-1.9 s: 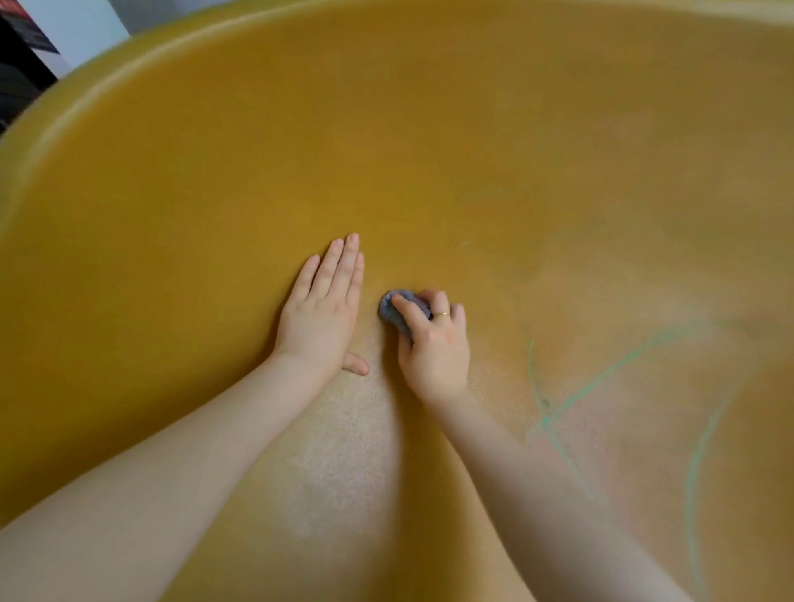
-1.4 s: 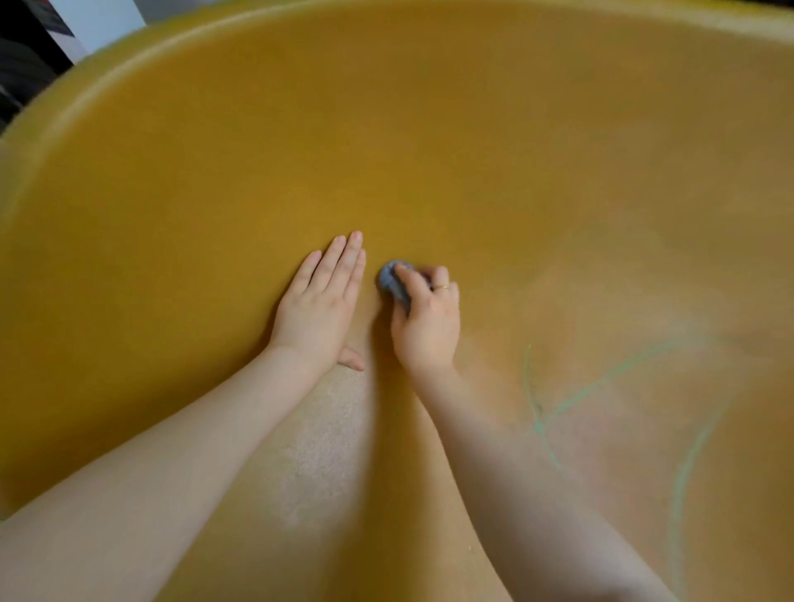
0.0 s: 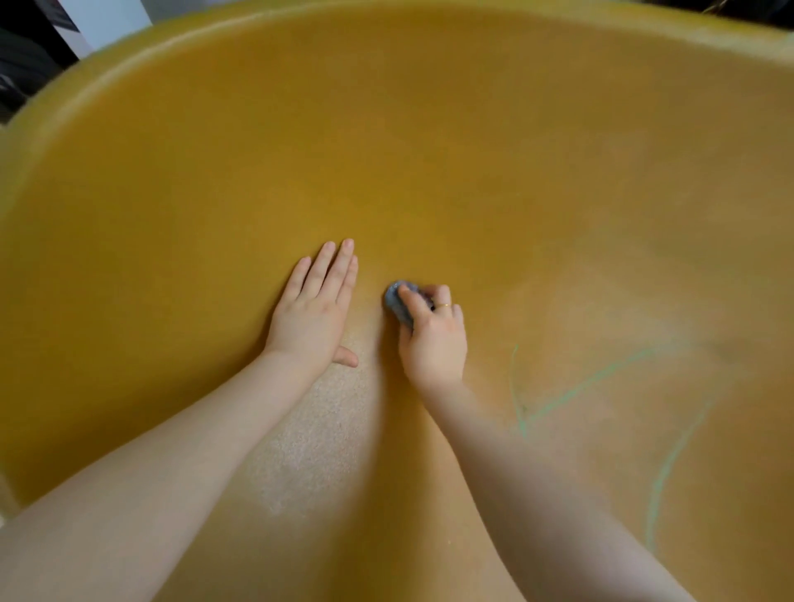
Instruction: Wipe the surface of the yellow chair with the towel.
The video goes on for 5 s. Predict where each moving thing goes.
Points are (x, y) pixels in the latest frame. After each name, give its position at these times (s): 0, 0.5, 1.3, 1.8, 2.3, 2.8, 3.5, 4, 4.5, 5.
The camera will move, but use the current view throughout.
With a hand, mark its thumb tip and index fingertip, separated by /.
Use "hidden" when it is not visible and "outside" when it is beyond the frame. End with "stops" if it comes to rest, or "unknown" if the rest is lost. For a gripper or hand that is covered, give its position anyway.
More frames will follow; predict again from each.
small blue-gray towel: (406, 303) (375, 229) (216, 166) (276, 79) (316, 56) (339, 148) (410, 256) (462, 159) (534, 91) (480, 231)
left hand: (360, 354)/(350, 244) (253, 340)/(205, 225) (121, 179)/(63, 79) (126, 184)/(72, 90) (175, 198)/(73, 71) (286, 252)/(243, 81) (332, 273)/(327, 137) (357, 280)/(346, 149) (364, 286)/(343, 144) (372, 277)/(356, 152)
right hand: (411, 320)/(401, 291) (379, 246)/(369, 214) (224, 181)/(228, 138) (277, 85)/(282, 43) (322, 70)/(318, 28) (356, 152)/(335, 132) (430, 257)/(411, 245) (479, 172)/(459, 143) (556, 103)/(541, 64) (491, 241)/(477, 217)

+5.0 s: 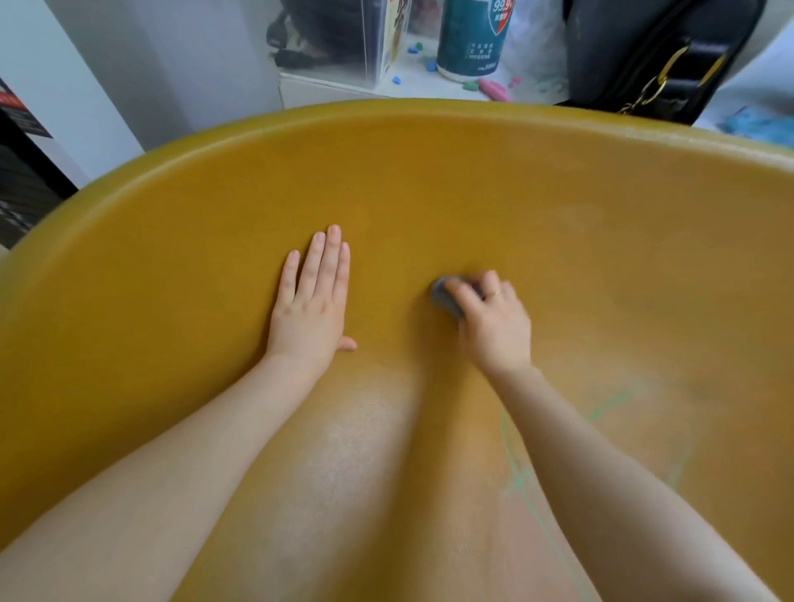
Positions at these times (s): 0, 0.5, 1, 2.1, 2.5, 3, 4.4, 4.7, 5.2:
small blue-gray towel: (454, 295) (412, 342) (365, 355) (495, 192) (429, 166) (393, 252) (474, 342) (507, 282) (469, 373)
left hand: (355, 346)/(331, 237) (359, 355)/(326, 235) (322, 384)/(318, 274) (346, 314)/(354, 222) (333, 312)/(347, 202) (351, 306)/(364, 208) (395, 391)/(403, 289) (395, 394)/(404, 290) (394, 394)/(408, 293)
right hand: (466, 304)/(450, 283) (417, 351)/(409, 332) (370, 365)/(366, 349) (497, 199)/(514, 175) (433, 179)/(435, 169) (405, 260)/(402, 249) (485, 335)/(474, 323) (513, 286)/(499, 275) (476, 374)/(464, 367)

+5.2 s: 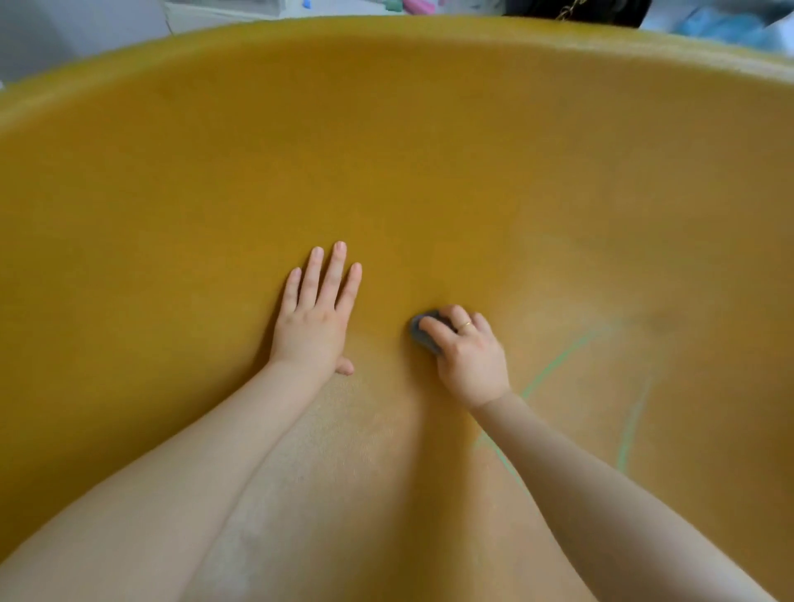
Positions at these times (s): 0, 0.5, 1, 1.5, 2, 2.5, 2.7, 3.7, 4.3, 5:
small blue-gray towel: (429, 331) (448, 329) (438, 412) (446, 469) (474, 413) (481, 493) (493, 476) outside outside outside
left hand: (353, 362)/(355, 254) (367, 479)/(355, 364) (365, 478)/(355, 364) (370, 475)/(364, 377) (397, 555)/(386, 433) (399, 555)/(384, 437) (399, 552)/(383, 436) outside/(420, 540) outside/(420, 540) outside/(457, 495)
right hand: (436, 332)/(424, 326) (457, 332)/(443, 326) (448, 413)/(431, 409) (461, 480)/(435, 462) (491, 418)/(467, 401) (496, 497)/(470, 474) (508, 489)/(478, 460) outside outside outside

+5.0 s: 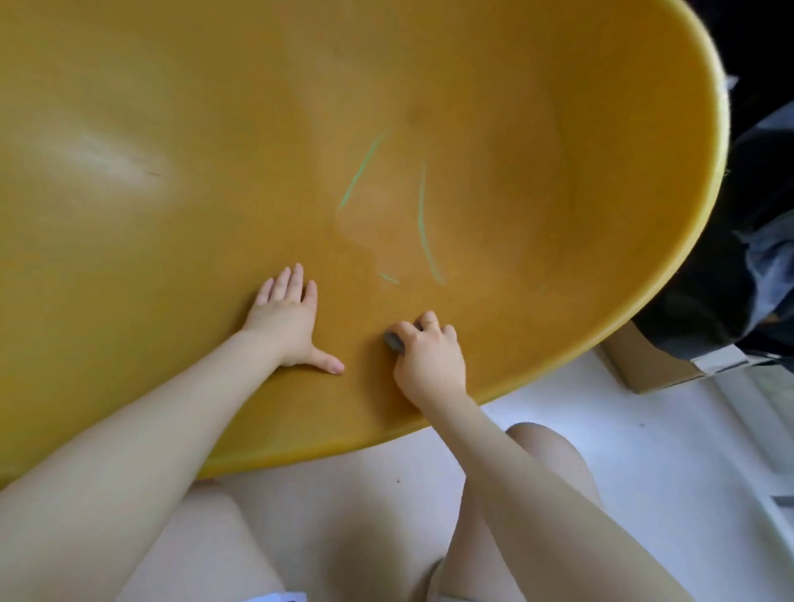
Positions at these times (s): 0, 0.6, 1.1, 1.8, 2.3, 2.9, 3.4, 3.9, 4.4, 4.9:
small blue-gray towel: (401, 338) (411, 296) (342, 280) (391, 265) (354, 264) (374, 269) (373, 314) (436, 283) (424, 327) (320, 336)
left hand: (344, 366)/(309, 274) (318, 295)/(324, 269) (341, 262)/(321, 240) (349, 285)/(351, 231) (350, 267)/(347, 234) (369, 294)/(380, 281) (330, 349)/(320, 280) (303, 364)/(310, 278) (304, 359)/(282, 270) (287, 349)/(283, 273)
right hand: (409, 340)/(395, 334) (398, 277)/(398, 268) (371, 280)/(356, 255) (414, 260)/(419, 248) (375, 260)/(361, 280) (373, 266)/(384, 247) (376, 322)/(366, 312) (440, 287)/(430, 274) (436, 344)/(415, 323) (329, 343)/(306, 327)

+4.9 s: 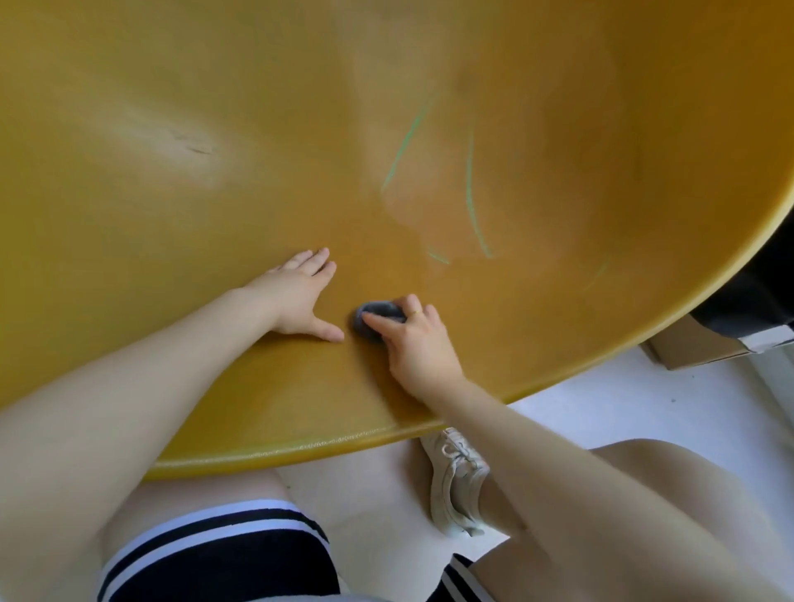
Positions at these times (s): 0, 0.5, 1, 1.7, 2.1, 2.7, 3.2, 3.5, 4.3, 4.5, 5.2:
small blue-gray towel: (378, 320) (397, 294) (407, 203) (371, 204) (394, 154) (379, 184) (390, 175) (447, 68) (478, 92) (445, 185) (405, 226)
left hand: (346, 333)/(334, 255) (360, 298)/(341, 231) (355, 296)/(322, 204) (359, 275)/(326, 203) (343, 236)/(314, 162) (354, 240)/(321, 156) (365, 237)/(323, 152) (385, 231)/(351, 138) (412, 217)/(350, 136) (412, 216)/(352, 134) (392, 296)/(358, 213)
right hand: (389, 327)/(364, 311) (410, 300)/(383, 292) (415, 209)/(392, 197) (380, 212)/(360, 201) (404, 158)/(384, 148) (392, 184)/(368, 184) (406, 187)/(383, 178) (453, 84)/(438, 75) (493, 111)/(471, 98) (458, 193)/(436, 186) (416, 238)/(401, 226)

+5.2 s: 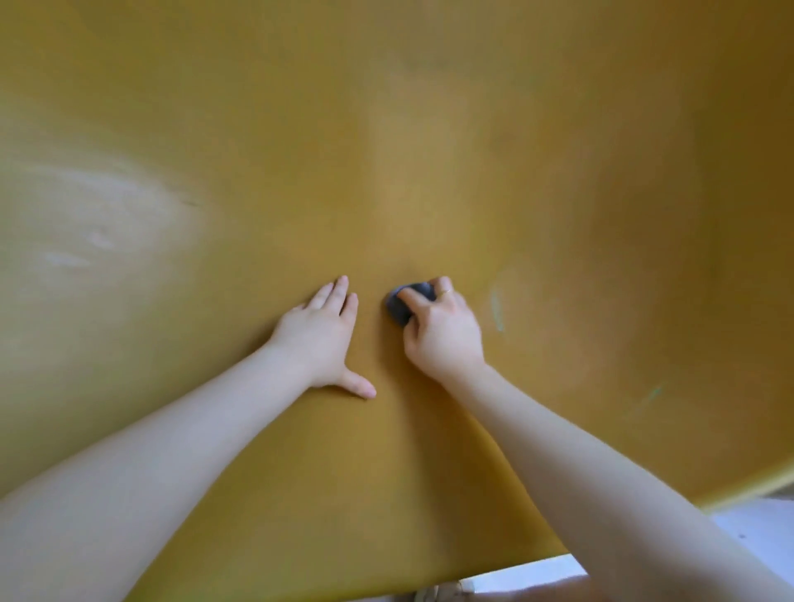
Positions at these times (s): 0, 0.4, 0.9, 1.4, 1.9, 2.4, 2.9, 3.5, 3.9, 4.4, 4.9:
small blue-gray towel: (408, 303) (523, 262) (463, 322) (425, 369) (555, 315) (528, 420) (534, 435) (561, 365) (738, 273) (603, 287) (588, 244)
left hand: (379, 388)/(356, 282) (377, 392)/(361, 285) (408, 383)/(384, 278) (411, 388)/(384, 273) (410, 386)/(384, 275) (451, 401)/(463, 330) (484, 459)/(487, 348) (507, 412)/(513, 311) (522, 356)/(526, 279) (530, 333)/(526, 228) (530, 333)/(527, 228)
right hand: (418, 318)/(405, 300) (531, 272)/(520, 254) (477, 333)/(454, 314) (438, 390)/(415, 365) (560, 332)/(546, 306) (536, 437)/(513, 406) (532, 441)/(505, 412) (574, 375)/(549, 343) (761, 297)/(740, 274) (630, 295)/(599, 277) (599, 276)/(581, 245)

